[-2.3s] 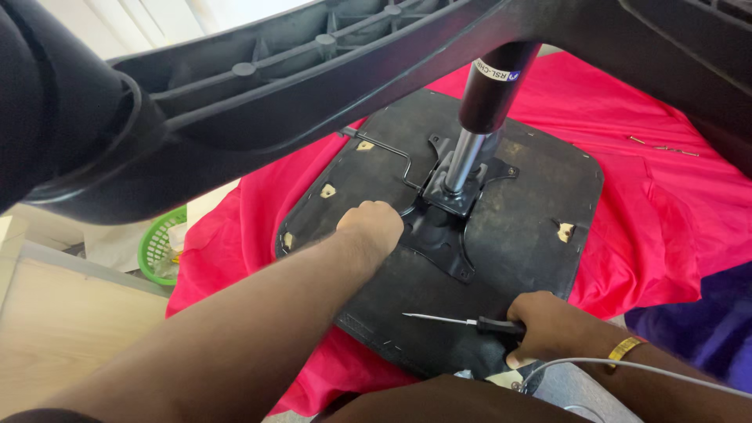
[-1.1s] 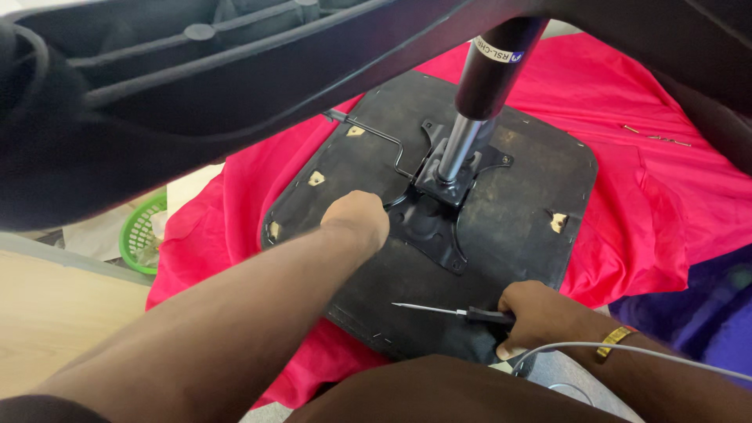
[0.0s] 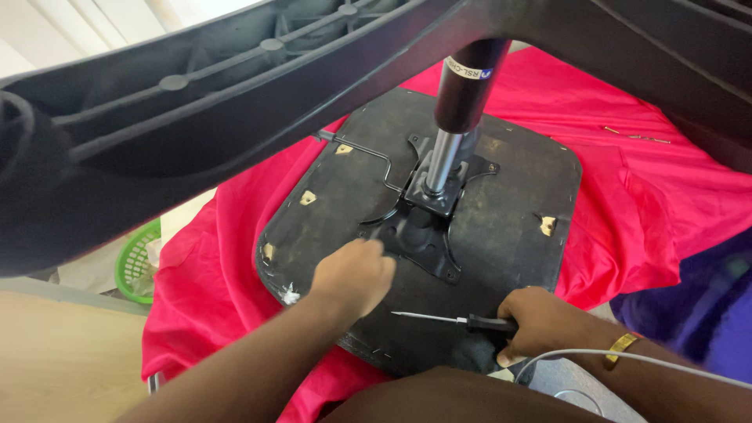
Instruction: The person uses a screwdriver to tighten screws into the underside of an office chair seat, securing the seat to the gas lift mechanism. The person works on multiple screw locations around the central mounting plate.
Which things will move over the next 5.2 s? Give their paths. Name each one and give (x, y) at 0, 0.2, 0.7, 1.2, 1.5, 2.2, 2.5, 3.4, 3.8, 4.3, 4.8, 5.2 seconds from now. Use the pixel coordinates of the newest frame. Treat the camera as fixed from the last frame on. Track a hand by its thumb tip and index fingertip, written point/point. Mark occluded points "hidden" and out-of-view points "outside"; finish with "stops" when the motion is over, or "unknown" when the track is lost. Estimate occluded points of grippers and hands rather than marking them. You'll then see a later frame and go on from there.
black office chair seat with gas lift and base: (423, 219) (423, 219) (418, 214) (417, 207) (418, 203) (408, 206) (408, 206) (440, 203) (442, 208) (448, 221) (447, 217) (457, 210)
black-handled screwdriver: (468, 321) (476, 311) (473, 303) (456, 305) (448, 319) (485, 294) (489, 288) (535, 287) (540, 315) (556, 324) (565, 302) (597, 273)
small metal screw: hidden (333, 285) (327, 304) (321, 321) (318, 331) (271, 299) hidden hidden hidden hidden hidden hidden
left hand: (381, 260)/(373, 267) (344, 290)/(332, 303) (351, 329)/(351, 343) (377, 327)/(369, 324) (351, 311)/(335, 323) (302, 278)/(275, 295) (303, 285)/(287, 310) (334, 327)/(305, 361) (310, 333)/(281, 368) (328, 355)/(328, 377) (311, 342)/(288, 388) (297, 323)/(271, 370)
right hand: (507, 360)/(510, 337) (502, 351)/(516, 334) (487, 339)/(506, 329) (471, 343)/(492, 337) (467, 361)/(483, 351) (505, 326)/(503, 302) (516, 317)/(509, 291) (572, 280)/(550, 271) (581, 297)/(562, 295) (597, 308)/(576, 302) (589, 294)/(580, 284) (610, 284)/(611, 275)

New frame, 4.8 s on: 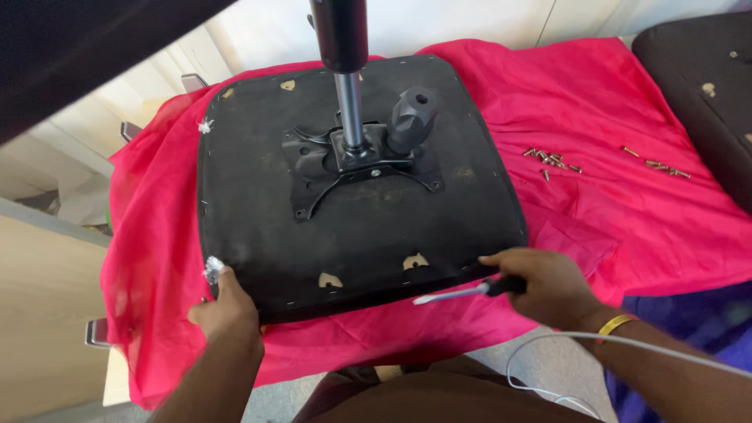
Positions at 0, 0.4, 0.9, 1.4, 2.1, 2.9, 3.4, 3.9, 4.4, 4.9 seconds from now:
black office chair seat with gas lift and base: (356, 170) (367, 167) (378, 173) stops
black-handled screwdriver: (485, 289) (545, 275) (556, 281) (490, 227) (468, 268) (544, 185) (521, 198) (534, 211) (543, 215) (543, 218)
left hand: (228, 268)/(206, 306) (224, 251)/(199, 288) (239, 251)/(203, 275) (436, 231)/(446, 235) (459, 270)/(442, 247) (395, 285)/(385, 243) (394, 285)/(383, 244) (394, 283)/(384, 244) (352, 336)/(337, 286) (318, 353)/(305, 304)
right hand: (512, 286)/(504, 274) (555, 288)/(559, 279) (575, 275)/(573, 264) (481, 253)/(475, 240) (474, 279)/(467, 273) (545, 210)/(546, 200) (536, 210)/(536, 206) (551, 232)/(551, 219) (559, 236)/(560, 230) (561, 239)/(564, 236)

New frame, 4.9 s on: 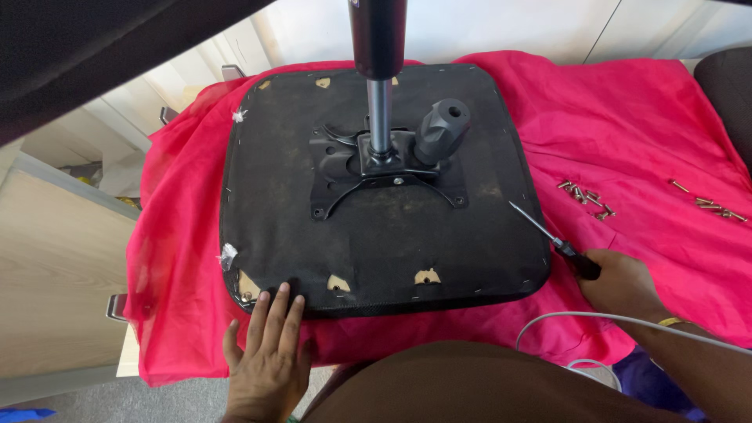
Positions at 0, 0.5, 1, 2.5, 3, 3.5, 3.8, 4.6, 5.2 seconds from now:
black-handled screwdriver: (563, 247) (591, 251) (587, 242) (418, 249) (428, 240) (437, 237) (431, 238) (432, 239) (474, 219)
left hand: (302, 345)/(298, 294) (316, 347)/(296, 288) (346, 326)/(330, 272) (398, 314)/(423, 300) (402, 296)/(413, 301) (415, 316)/(428, 281) (426, 294)/(430, 276) (431, 274)/(430, 277) (434, 275)/(432, 277)
right hand: (578, 273)/(582, 270) (583, 287)/(594, 281) (578, 271)/(588, 266) (432, 292)/(429, 283) (428, 285)/(433, 278) (433, 281)/(439, 279) (428, 282)/(437, 279) (427, 285)/(442, 284) (483, 262)/(485, 253)

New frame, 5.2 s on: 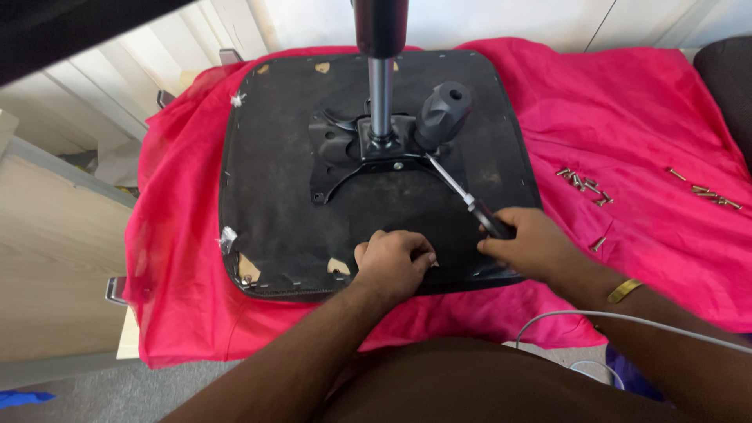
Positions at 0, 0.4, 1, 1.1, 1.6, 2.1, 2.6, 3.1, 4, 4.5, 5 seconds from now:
black-handled screwdriver: (472, 204) (488, 242) (482, 246) (480, 247) (478, 249) (474, 238) (479, 223) (463, 230) (458, 221) (468, 215) (466, 223)
right hand: (481, 246)/(483, 238) (533, 267)/(535, 248) (520, 265)/(527, 248) (518, 264)/(528, 252) (509, 262)/(520, 255) (518, 256)/(503, 224) (481, 250)/(489, 212) (451, 252)/(436, 218) (483, 213)/(461, 198) (489, 197)/(466, 184) (489, 214)/(470, 204)

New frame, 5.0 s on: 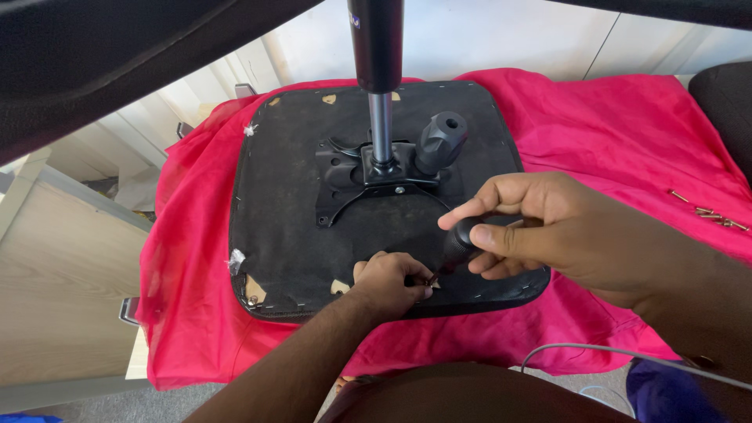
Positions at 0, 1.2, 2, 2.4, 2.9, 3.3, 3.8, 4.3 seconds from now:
right hand: (479, 237)/(463, 227) (480, 225)/(461, 215) (474, 243)/(449, 230) (466, 248)/(454, 235) (489, 241)/(462, 228) (486, 248)/(463, 232) (483, 240)/(459, 229) (478, 237)/(458, 220)

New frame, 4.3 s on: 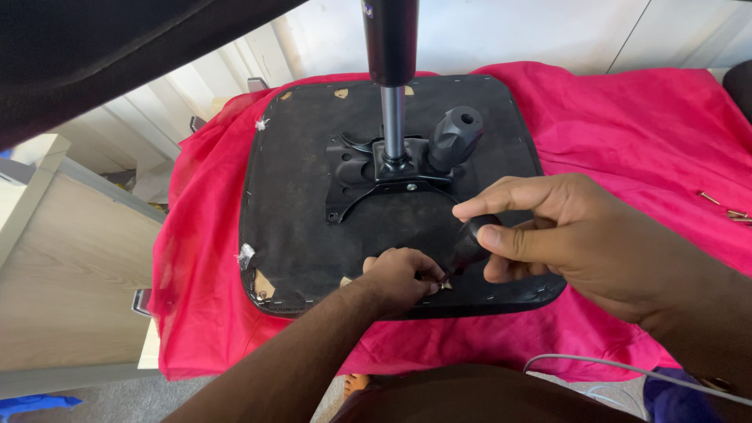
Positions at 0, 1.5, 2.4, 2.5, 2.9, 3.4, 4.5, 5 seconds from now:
black-handled screwdriver: (470, 243) (463, 273) (462, 270) (462, 274) (469, 249) (481, 252) (469, 248) (465, 255)
right hand: (490, 238)/(470, 221) (478, 269)/(450, 255) (474, 267)/(463, 257) (470, 279)/(452, 255) (489, 248)/(464, 234) (499, 254)/(483, 236) (486, 237)/(479, 223) (488, 240)/(461, 231)

